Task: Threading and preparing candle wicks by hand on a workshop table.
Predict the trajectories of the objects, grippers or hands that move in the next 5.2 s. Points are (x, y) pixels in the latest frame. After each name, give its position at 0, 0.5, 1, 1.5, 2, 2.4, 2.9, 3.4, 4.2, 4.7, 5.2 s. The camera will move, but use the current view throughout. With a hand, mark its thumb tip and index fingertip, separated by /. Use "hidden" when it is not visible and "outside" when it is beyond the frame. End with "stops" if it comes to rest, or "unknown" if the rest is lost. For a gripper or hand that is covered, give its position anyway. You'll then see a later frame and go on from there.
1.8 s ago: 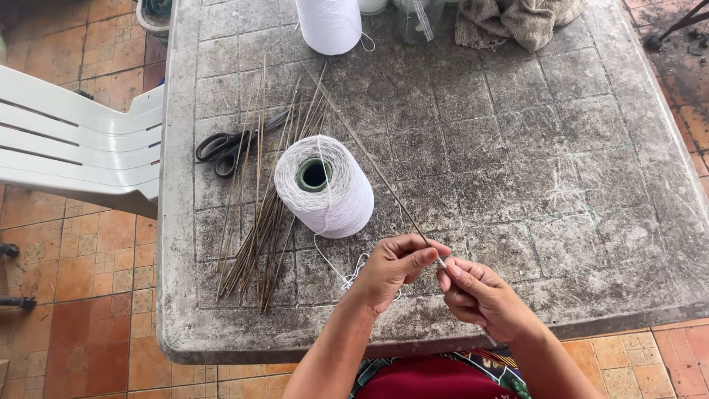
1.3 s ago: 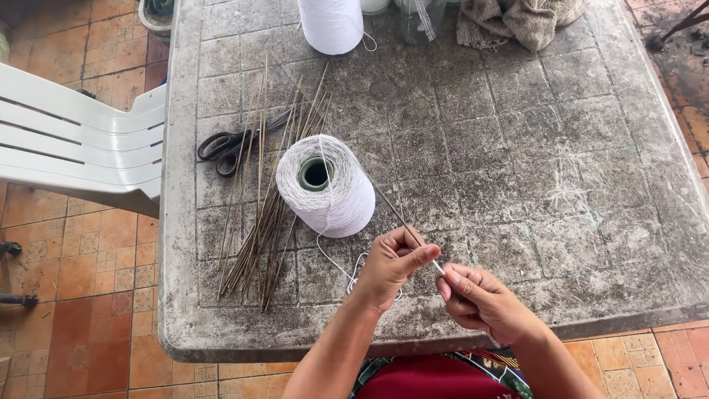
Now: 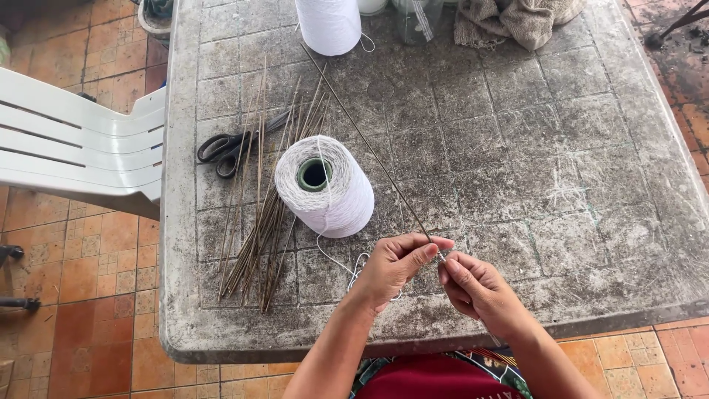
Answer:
thin wooden stick being wrapped in white thread: (399, 193) (389, 196) (400, 204) (408, 198) (405, 215) (403, 221) (404, 222) (405, 217) (415, 235) (418, 234) (421, 233)
loose strand of white thread: (354, 274) (354, 275) (353, 275) (355, 274) (358, 267) (357, 267) (358, 267) (360, 267) (363, 265) stops
left hand: (436, 250)/(448, 245) (438, 257)/(443, 252) (437, 255)/(436, 247) (439, 255)/(447, 248) (441, 254)/(425, 260) (441, 260)/(427, 261) (441, 259)/(422, 260) (439, 257)/(423, 262) (447, 265)/(434, 266) (448, 267)/(434, 262) (445, 263)/(444, 252)
right hand: (450, 266)/(444, 285) (444, 268)/(445, 236) (449, 255)/(446, 262) (448, 262)/(437, 270) (447, 269)/(439, 288) (447, 272)/(441, 293) (443, 273)/(440, 294) (446, 271)/(442, 290) (450, 272)/(447, 295) (451, 271)/(451, 295) (456, 272)/(454, 294)

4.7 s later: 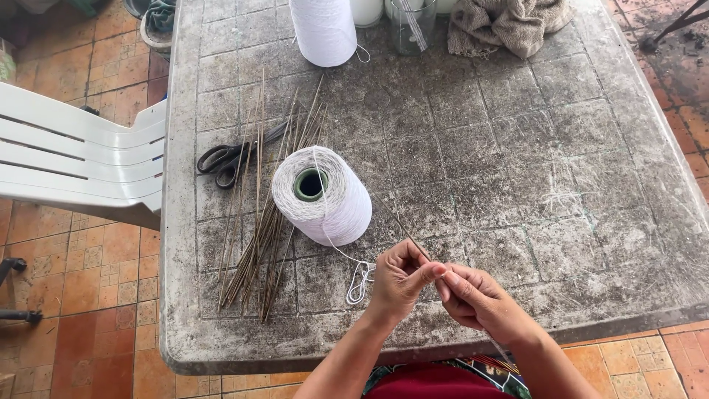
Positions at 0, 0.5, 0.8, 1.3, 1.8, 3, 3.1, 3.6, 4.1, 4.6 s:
left hand: (443, 274)/(429, 269) (440, 269)/(439, 258) (444, 272)/(428, 271) (437, 262)/(437, 254) (438, 263)/(441, 257) (437, 262)/(422, 267) (435, 261)/(426, 263) (435, 259)/(435, 260) (438, 261)/(440, 254) (439, 259)/(441, 255)
right hand: (447, 277)/(447, 301) (452, 278)/(450, 300) (449, 279)/(448, 302) (453, 276)/(450, 297) (452, 278)/(451, 300) (433, 282)/(440, 278) (435, 277)/(440, 279) (437, 272)/(441, 268) (440, 270)/(446, 270) (443, 267)/(444, 273)

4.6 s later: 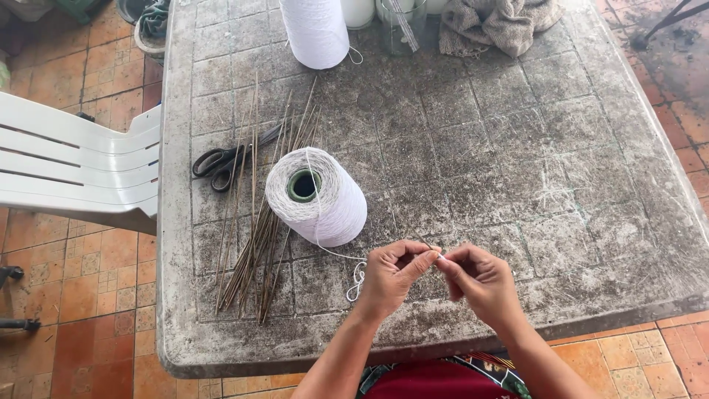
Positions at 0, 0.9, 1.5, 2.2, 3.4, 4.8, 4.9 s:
right hand: (440, 265)/(441, 271) (436, 268)/(448, 269) (446, 265)/(442, 282) (445, 272)/(440, 291) (444, 264)/(442, 247) stops

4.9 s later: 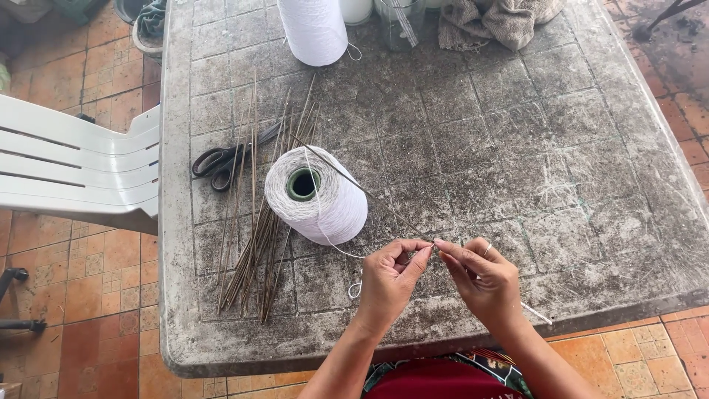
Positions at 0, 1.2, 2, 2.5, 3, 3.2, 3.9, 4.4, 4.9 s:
thin wooden stick being wrapped in white thread: (421, 233) (421, 233) (415, 232) (414, 236) (416, 246) (417, 244) (421, 259) (426, 248) (428, 256)
left hand: (428, 252)/(433, 251) (431, 251)/(436, 243) (426, 250)/(429, 242) (430, 253)/(436, 249) (433, 254)/(418, 257) (431, 257)/(432, 251) (432, 267)/(413, 273) (429, 261)/(432, 257) (427, 259)/(431, 250)
right hand: (444, 259)/(441, 241) (445, 261)/(434, 257) (443, 262)/(439, 274) (442, 264)/(432, 279) (442, 271)/(438, 292) (448, 273)/(445, 294) (448, 280)/(449, 306) (444, 269)/(446, 260) (449, 270)/(441, 289)

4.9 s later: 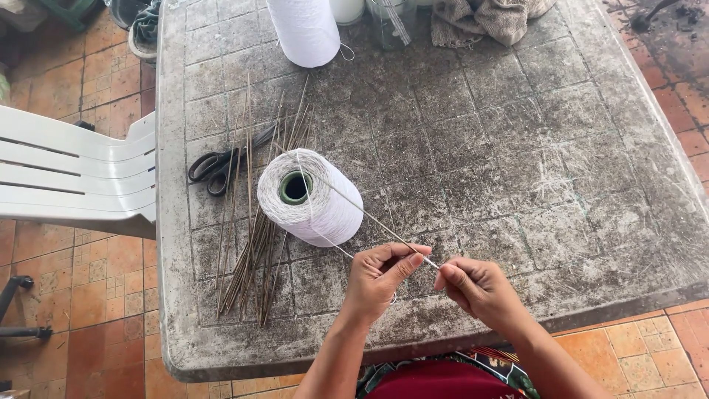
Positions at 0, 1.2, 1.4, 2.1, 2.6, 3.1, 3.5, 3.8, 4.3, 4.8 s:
thin wooden stick being wrapped in white thread: (422, 256) (424, 256) (424, 263) (426, 256) (424, 257) (426, 253) (434, 248) (435, 251) (444, 248) (442, 255)
loose strand of white thread: (348, 254) (366, 239) (357, 242) (353, 250) (357, 246) (365, 236) (379, 224) (371, 233) (385, 217) (375, 230)
left hand: (421, 259)/(425, 250) (426, 257)/(434, 247) (430, 259)/(411, 266) (421, 258)/(426, 242) (422, 258)/(426, 239) (418, 251)/(422, 225) (427, 256)/(432, 243) (424, 252)/(430, 240) (426, 254)/(428, 251) (428, 255)/(432, 247)
right hand: (444, 269)/(437, 289) (443, 266)/(436, 289) (437, 271)/(434, 293) (447, 268)/(445, 293) (445, 269)/(443, 294) (449, 265)/(450, 292) (447, 266)/(444, 267) (449, 263)/(445, 277) (444, 259)/(448, 253) (448, 260)/(443, 266)

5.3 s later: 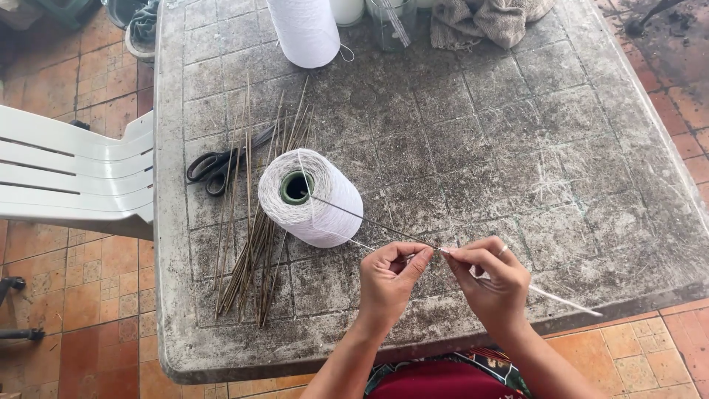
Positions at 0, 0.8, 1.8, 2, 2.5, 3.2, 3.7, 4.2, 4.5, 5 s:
thin wooden stick being wrapped in white thread: (448, 252) (448, 262) (440, 271) (441, 275) (442, 274) (444, 274) (446, 278) (450, 280) (456, 271) (456, 271)
left hand: (431, 256)/(432, 253) (435, 256)/(439, 247) (436, 269)/(434, 253) (443, 272)/(438, 274) (438, 271)/(425, 274) (429, 265)/(434, 261) (425, 267)/(429, 263) (428, 267)/(421, 266) (440, 268)/(432, 266) (443, 267)/(444, 261)
right hand: (447, 259)/(450, 255) (449, 260)/(441, 267) (448, 273)/(442, 297) (450, 279)/(444, 305) (448, 279)/(448, 303) (453, 276)/(456, 304) (455, 282)/(461, 309) (454, 286)/(463, 308) (441, 277)/(445, 271) (450, 270)/(443, 279)

